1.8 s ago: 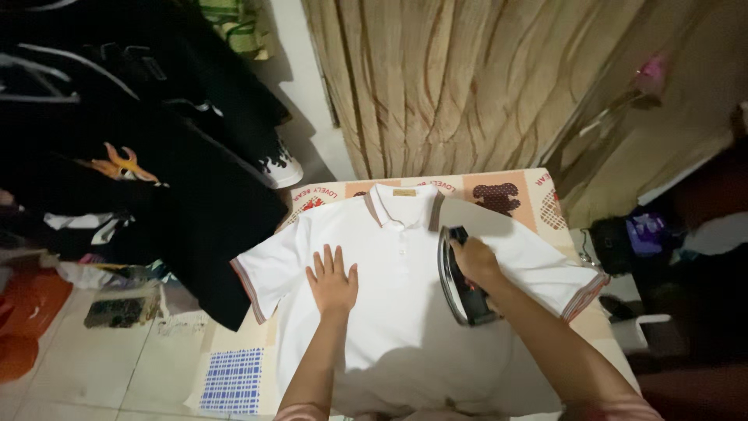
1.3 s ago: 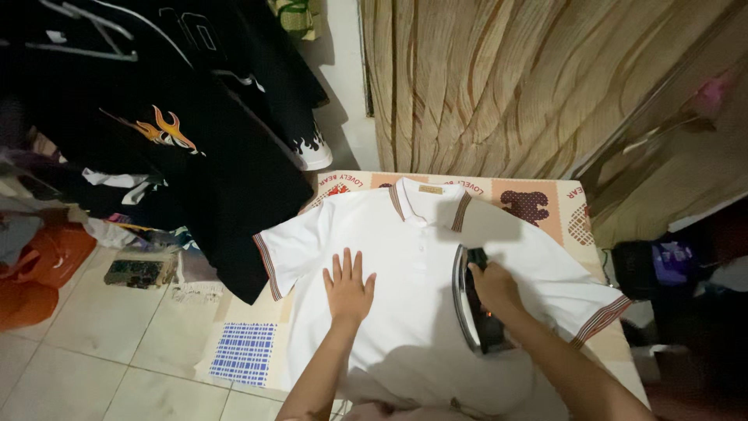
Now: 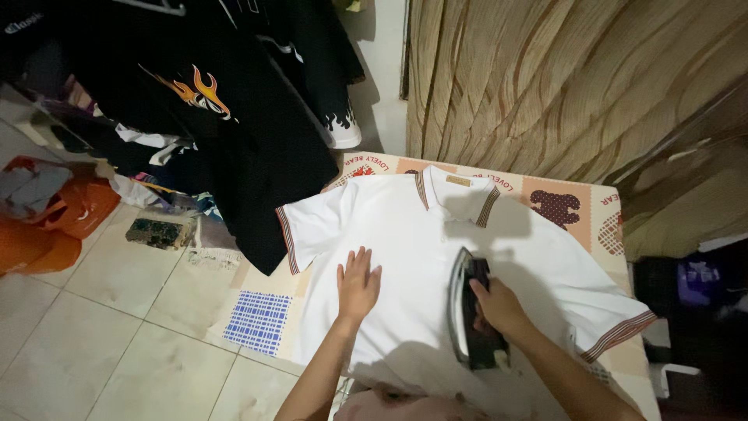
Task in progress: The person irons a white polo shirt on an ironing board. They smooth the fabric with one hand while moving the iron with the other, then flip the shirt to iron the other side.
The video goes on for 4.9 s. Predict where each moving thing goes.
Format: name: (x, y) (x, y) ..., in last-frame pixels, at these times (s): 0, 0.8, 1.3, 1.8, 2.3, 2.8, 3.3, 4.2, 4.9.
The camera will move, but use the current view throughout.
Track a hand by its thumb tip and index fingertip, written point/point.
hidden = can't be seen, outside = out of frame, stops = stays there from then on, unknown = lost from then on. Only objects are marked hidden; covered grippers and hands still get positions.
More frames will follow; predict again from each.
black and silver clothes iron: (477, 312) (383, 240) (383, 240) (388, 240) (387, 215) (387, 268) (405, 221) (389, 209) (365, 235)
left hand: (377, 270)/(367, 251) (395, 318)/(383, 322) (330, 327)/(328, 321) (399, 234)/(376, 224) (393, 197)/(382, 193) (393, 249)/(381, 245) (413, 202)/(401, 199) (394, 188)/(382, 183) (368, 217)/(356, 214)
right hand: (473, 280)/(477, 292) (400, 221)/(412, 221) (407, 259)/(405, 257) (454, 249)/(452, 248) (443, 268)/(452, 256) (448, 277)/(476, 251) (448, 279)/(475, 253) (450, 305)/(474, 277) (450, 305)/(473, 278)

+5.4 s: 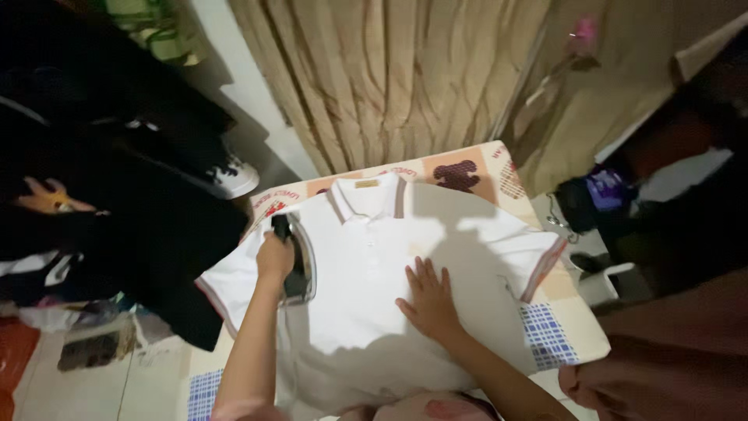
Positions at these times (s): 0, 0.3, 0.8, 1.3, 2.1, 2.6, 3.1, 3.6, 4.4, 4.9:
black and silver clothes iron: (290, 258) (293, 304) (252, 336) (169, 406) (259, 300) stops
white polo shirt with striped trim: (386, 298) (386, 298) (386, 298) (382, 293) (426, 281) (424, 291) (441, 287) (412, 291) (419, 308) (409, 310)
left hand: (289, 237)/(273, 239) (288, 282)/(275, 287) (247, 315)/(236, 319) (165, 382)/(153, 390) (263, 275)/(247, 276) (296, 239)/(273, 229) (381, 237)/(362, 233) (295, 192)/(286, 186) (413, 233)/(414, 189) (415, 226)/(421, 213)
right hand: (399, 300)/(410, 268) (414, 293)/(420, 266) (347, 289)/(343, 285) (249, 322)/(249, 307) (386, 294)/(389, 275) (375, 307)/(378, 301) (396, 347)/(389, 360) (463, 235)/(461, 225) (460, 223)/(472, 205) (476, 229)/(492, 196)

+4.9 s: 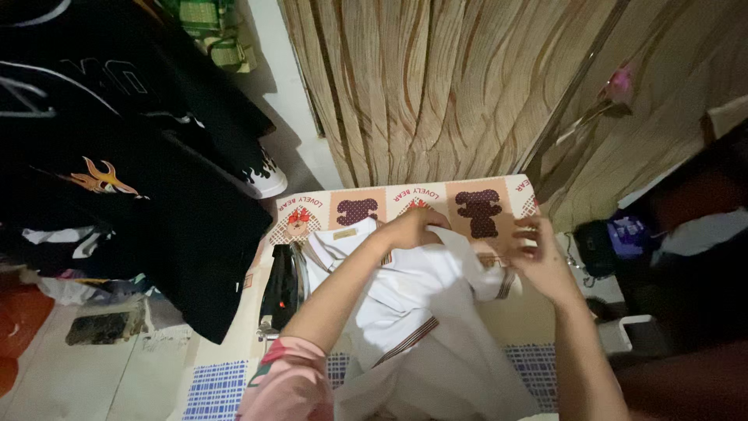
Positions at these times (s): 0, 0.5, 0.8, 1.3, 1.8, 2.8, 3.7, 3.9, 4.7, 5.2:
white polo shirt with striped trim: (421, 325) (416, 329) (420, 330) (437, 321) (422, 320) (431, 310) (466, 304) (459, 309) (455, 313) (437, 305)
left hand: (438, 242)/(446, 230) (431, 275)/(446, 259) (409, 276)/(418, 251) (418, 244)/(410, 235) (428, 251)/(424, 198) (316, 148)/(323, 147) (354, 193)/(352, 199) (357, 202)/(355, 202) (352, 269)/(347, 272) (329, 274)/(318, 272)
right hand: (499, 253)/(519, 222) (458, 272)/(440, 232) (477, 262)/(488, 257) (547, 243)/(545, 228) (456, 190)/(449, 182) (480, 376)/(477, 361) (547, 226)/(554, 206) (532, 231)/(536, 222) (409, 240)/(420, 218) (382, 203)/(382, 196)

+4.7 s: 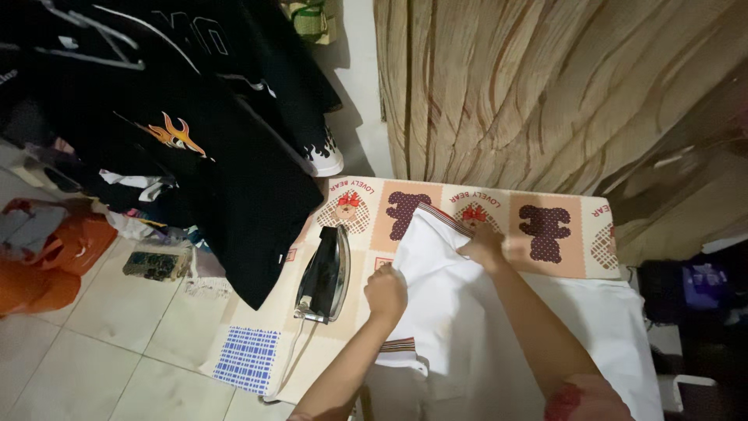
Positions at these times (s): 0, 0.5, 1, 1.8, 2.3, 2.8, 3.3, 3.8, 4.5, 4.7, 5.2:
black and silver clothes iron: (324, 275) (324, 275) (324, 275) (324, 275) (324, 275) (324, 275) (324, 275) (321, 272) (460, 219) (451, 236) (427, 242)
left hand: (395, 271)/(389, 273) (375, 276)/(364, 272) (380, 304)/(366, 292) (428, 259)/(417, 237) (433, 256)/(411, 229) (433, 255)/(410, 228) (435, 271)/(412, 241) (407, 354)/(405, 347) (392, 242)/(377, 247) (393, 248)/(377, 246) (383, 260)/(379, 264)
right hand: (458, 250)/(475, 229) (442, 210)/(443, 202) (415, 230)/(417, 211) (441, 225)/(447, 221) (455, 225)/(454, 224) (403, 219)/(408, 211) (350, 250)/(358, 250) (321, 242)/(320, 246) (464, 172)/(471, 188) (434, 205)/(458, 211) (403, 243)/(423, 227)

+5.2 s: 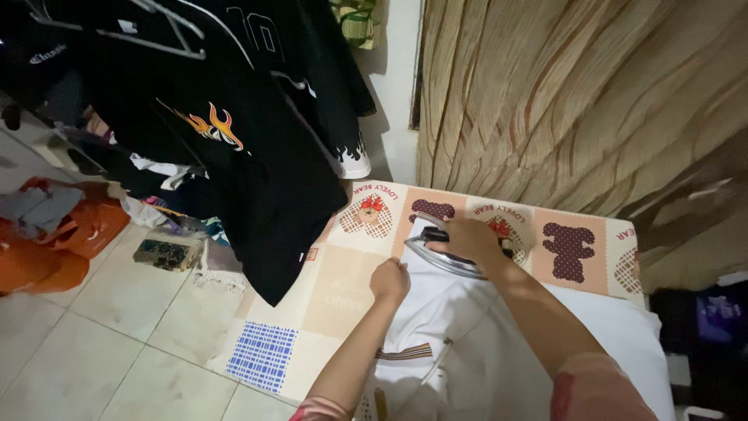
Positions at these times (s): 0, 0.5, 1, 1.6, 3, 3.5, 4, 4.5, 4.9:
black and silver clothes iron: (458, 247) (458, 241) (456, 239) (459, 246) (461, 247) (455, 256) (445, 261) (444, 263) (438, 263)
left hand: (404, 263)/(399, 267) (397, 267)/(392, 276) (397, 264)/(392, 277) (396, 264)/(392, 277) (392, 276)/(392, 287) (398, 289)/(390, 305) (393, 289)/(389, 305) (393, 299)/(388, 308) (397, 304)/(386, 317)
right hand: (428, 247)/(448, 232) (428, 235)/(452, 228) (428, 229)/(450, 224) (432, 245)/(447, 233) (429, 234)/(456, 231) (427, 251)/(453, 243) (418, 265)/(445, 255) (421, 266)/(446, 255) (409, 258)/(440, 253)

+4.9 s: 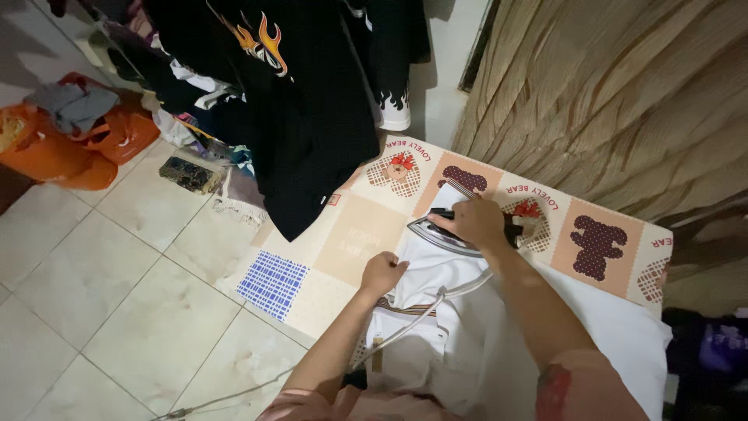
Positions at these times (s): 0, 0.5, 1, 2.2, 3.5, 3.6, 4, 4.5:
left hand: (407, 265)/(393, 275) (403, 262)/(399, 272) (403, 267)/(396, 275) (402, 270)/(395, 278) (399, 201)/(400, 182) (398, 201)/(399, 181) (398, 201)/(399, 181) (447, 208)/(436, 199)
right hand: (430, 221)/(462, 223) (434, 246)/(464, 239) (425, 245)/(453, 237) (423, 234)/(453, 229) (426, 236)/(453, 228) (427, 241)/(453, 231) (425, 233)/(454, 227) (432, 242)/(459, 233)

